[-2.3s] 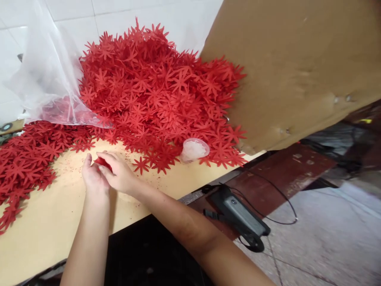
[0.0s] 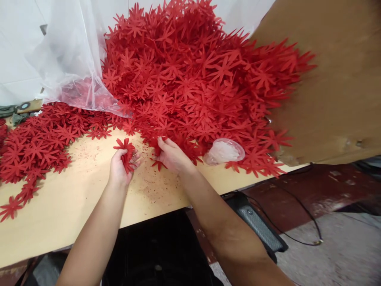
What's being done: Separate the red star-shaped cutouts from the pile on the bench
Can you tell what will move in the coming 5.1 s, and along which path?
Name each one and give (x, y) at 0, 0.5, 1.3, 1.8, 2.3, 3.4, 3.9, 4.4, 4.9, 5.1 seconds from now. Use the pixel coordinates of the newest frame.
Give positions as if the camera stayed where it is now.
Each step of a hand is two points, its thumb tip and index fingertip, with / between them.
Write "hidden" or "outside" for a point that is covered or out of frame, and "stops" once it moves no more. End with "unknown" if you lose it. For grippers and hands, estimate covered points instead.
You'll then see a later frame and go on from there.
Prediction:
small bunch of red star cutouts: (126, 153) (132, 150) (145, 153) (138, 152) (142, 152) (139, 154) (135, 152) (137, 154) (133, 153) (134, 150)
left hand: (127, 150)/(131, 149) (137, 156)/(133, 153) (154, 153)/(150, 151) (146, 150)/(141, 150) (149, 149)/(144, 148) (150, 152)/(142, 150) (145, 146)/(141, 146) (147, 150)/(143, 149) (140, 143)/(142, 146) (139, 142)/(141, 150)
right hand: (154, 137)/(157, 141) (159, 138)/(163, 139) (153, 141)/(158, 141) (171, 128)/(156, 141) (147, 145)/(149, 149) (159, 143)/(161, 131) (140, 152)/(140, 147) (158, 135)/(159, 130) (146, 143)/(148, 130) (141, 151)/(139, 147)

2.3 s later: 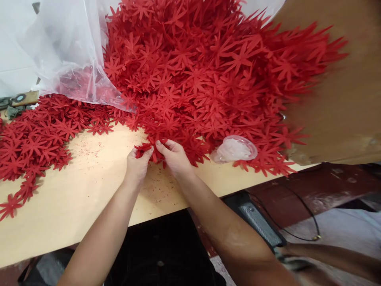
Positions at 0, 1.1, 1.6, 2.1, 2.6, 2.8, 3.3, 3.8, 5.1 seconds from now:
small bunch of red star cutouts: (146, 149) (143, 151) (139, 149) (141, 151) (137, 150) (139, 147) (141, 150) (142, 148) (141, 143)
left hand: (154, 146)/(149, 145) (155, 149)/(147, 146) (150, 142)/(145, 142) (153, 147)/(148, 146) (145, 140)/(146, 143) (144, 138)/(145, 146) (144, 139)/(146, 149) (136, 140)/(145, 148) (146, 143)/(144, 145)
right hand: (154, 141)/(155, 145) (165, 139)/(167, 126) (145, 149)/(145, 143) (164, 130)/(165, 125) (152, 139)/(154, 125) (146, 147)/(144, 144) (151, 139)/(152, 127) (147, 151)/(139, 140) (147, 134)/(150, 138)

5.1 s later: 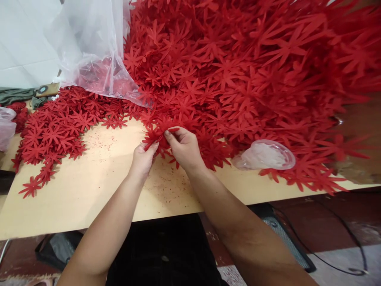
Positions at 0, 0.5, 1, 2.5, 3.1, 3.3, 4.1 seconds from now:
left hand: (160, 140)/(158, 141) (160, 138)/(155, 145) (159, 138)/(152, 143) stops
right hand: (163, 130)/(165, 134) (173, 114)/(185, 131) (169, 119)/(174, 133) (152, 140)/(158, 137) (166, 126)/(169, 130) (165, 127)/(166, 135) (153, 140)/(158, 133)

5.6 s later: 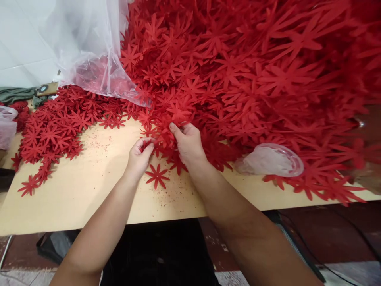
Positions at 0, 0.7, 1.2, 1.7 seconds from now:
small bunch of red star cutouts: (154, 143) (150, 142) (147, 141) (154, 133)
left hand: (153, 146)/(153, 141) (153, 137)/(147, 143) (146, 137)/(143, 136) (154, 128)/(147, 126)
right hand: (167, 123)/(170, 124) (172, 120)/(175, 122) (171, 119)/(178, 122) (173, 121)/(178, 114)

